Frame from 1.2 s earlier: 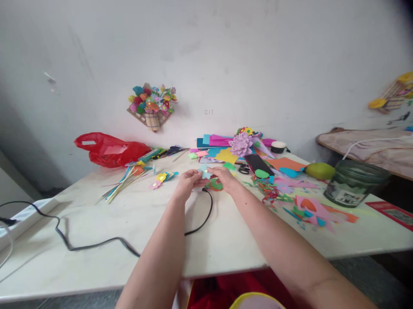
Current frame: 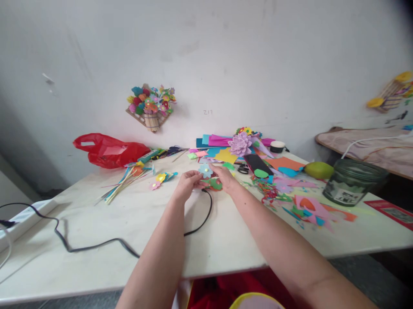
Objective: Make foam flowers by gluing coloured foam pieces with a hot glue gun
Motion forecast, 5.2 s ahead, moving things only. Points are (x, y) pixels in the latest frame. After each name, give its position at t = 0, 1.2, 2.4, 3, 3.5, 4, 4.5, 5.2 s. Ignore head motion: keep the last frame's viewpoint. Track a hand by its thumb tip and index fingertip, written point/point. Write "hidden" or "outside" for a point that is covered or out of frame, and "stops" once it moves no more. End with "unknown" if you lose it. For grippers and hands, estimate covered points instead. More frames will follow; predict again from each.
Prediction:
right hand: (210, 164)/(207, 172) (209, 167)/(209, 171) (205, 171)/(206, 175) stops

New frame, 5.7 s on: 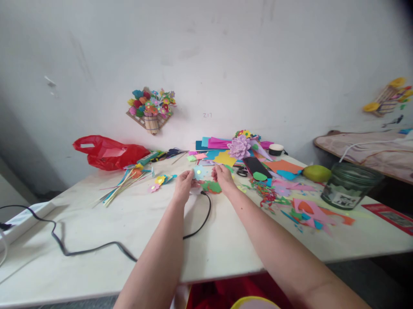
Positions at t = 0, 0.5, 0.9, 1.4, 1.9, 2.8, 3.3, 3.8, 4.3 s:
light blue foam flower: (199, 173) (198, 170) (198, 169) (203, 173) (208, 176) stops
left hand: (195, 169)/(196, 174) (194, 169)/(195, 172) (194, 169)/(193, 172) (198, 172)/(199, 174) (205, 174)/(203, 179) stops
right hand: (215, 165)/(213, 170) (212, 168)/(213, 172) (211, 174)/(216, 183) (212, 168)/(209, 172) (207, 173)/(212, 177) (207, 171)/(210, 177) stops

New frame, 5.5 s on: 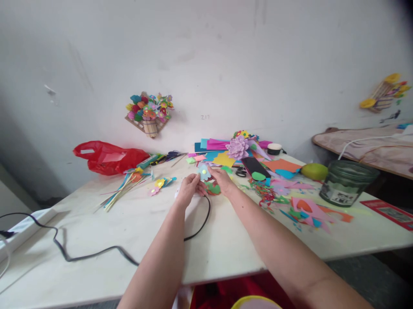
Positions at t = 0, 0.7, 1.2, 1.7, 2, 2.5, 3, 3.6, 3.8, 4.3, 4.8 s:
light blue foam flower: (204, 173) (199, 177) (201, 179) (200, 177) (199, 180) stops
right hand: (208, 168)/(208, 175) (204, 174)/(206, 179) (204, 172)/(207, 178) (204, 174)/(205, 177) (204, 176)/(205, 178) stops

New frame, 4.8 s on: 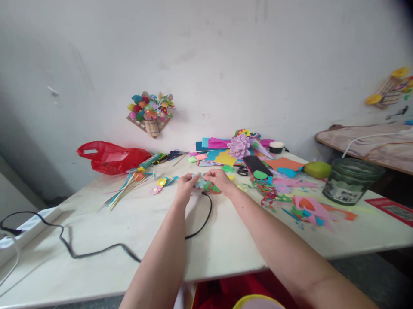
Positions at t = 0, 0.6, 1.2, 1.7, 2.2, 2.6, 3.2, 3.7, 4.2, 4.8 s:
light blue foam flower: (199, 180) (195, 173) (166, 173) (152, 184) (153, 186) stops
left hand: (200, 175)/(198, 181) (190, 170)/(191, 174) (162, 173)/(163, 173) (150, 181)/(150, 185) (148, 171)/(153, 172) (197, 164)/(198, 167) (196, 173)/(198, 175) (203, 176)/(203, 176) (218, 185)/(217, 182) (218, 187)/(217, 188)
right hand: (203, 177)/(204, 178) (209, 171)/(208, 173) (216, 169)/(214, 167) (215, 171)/(213, 171) (218, 171)/(214, 168) (220, 172)/(217, 171) (220, 184)/(217, 179) (221, 186)/(217, 176) (232, 176)/(232, 173) (231, 174)/(234, 172)

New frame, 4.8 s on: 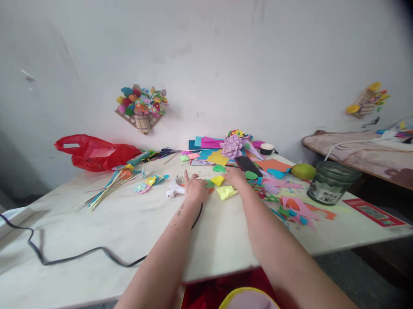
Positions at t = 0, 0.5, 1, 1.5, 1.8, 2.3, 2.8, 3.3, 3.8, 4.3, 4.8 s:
small clear bag of bright yellow clay: (218, 180) (216, 176) (204, 171) (202, 173) (202, 174) (201, 176) (202, 177) stops
left hand: (210, 187)/(208, 188) (211, 185)/(209, 183) (207, 178)/(199, 165) (203, 178)/(201, 169) (203, 178)/(200, 168) (205, 177)/(198, 170) (202, 179)/(199, 173) (200, 181)/(200, 175) (201, 179)/(199, 177) stops
right hand: (222, 174)/(226, 172) (225, 172)/(225, 174) (210, 167)/(211, 169) (209, 171)/(205, 168) (209, 172)/(205, 170) (208, 174)/(207, 174) (209, 177)/(207, 173) (208, 181)/(205, 176) (206, 178)/(204, 176) stops

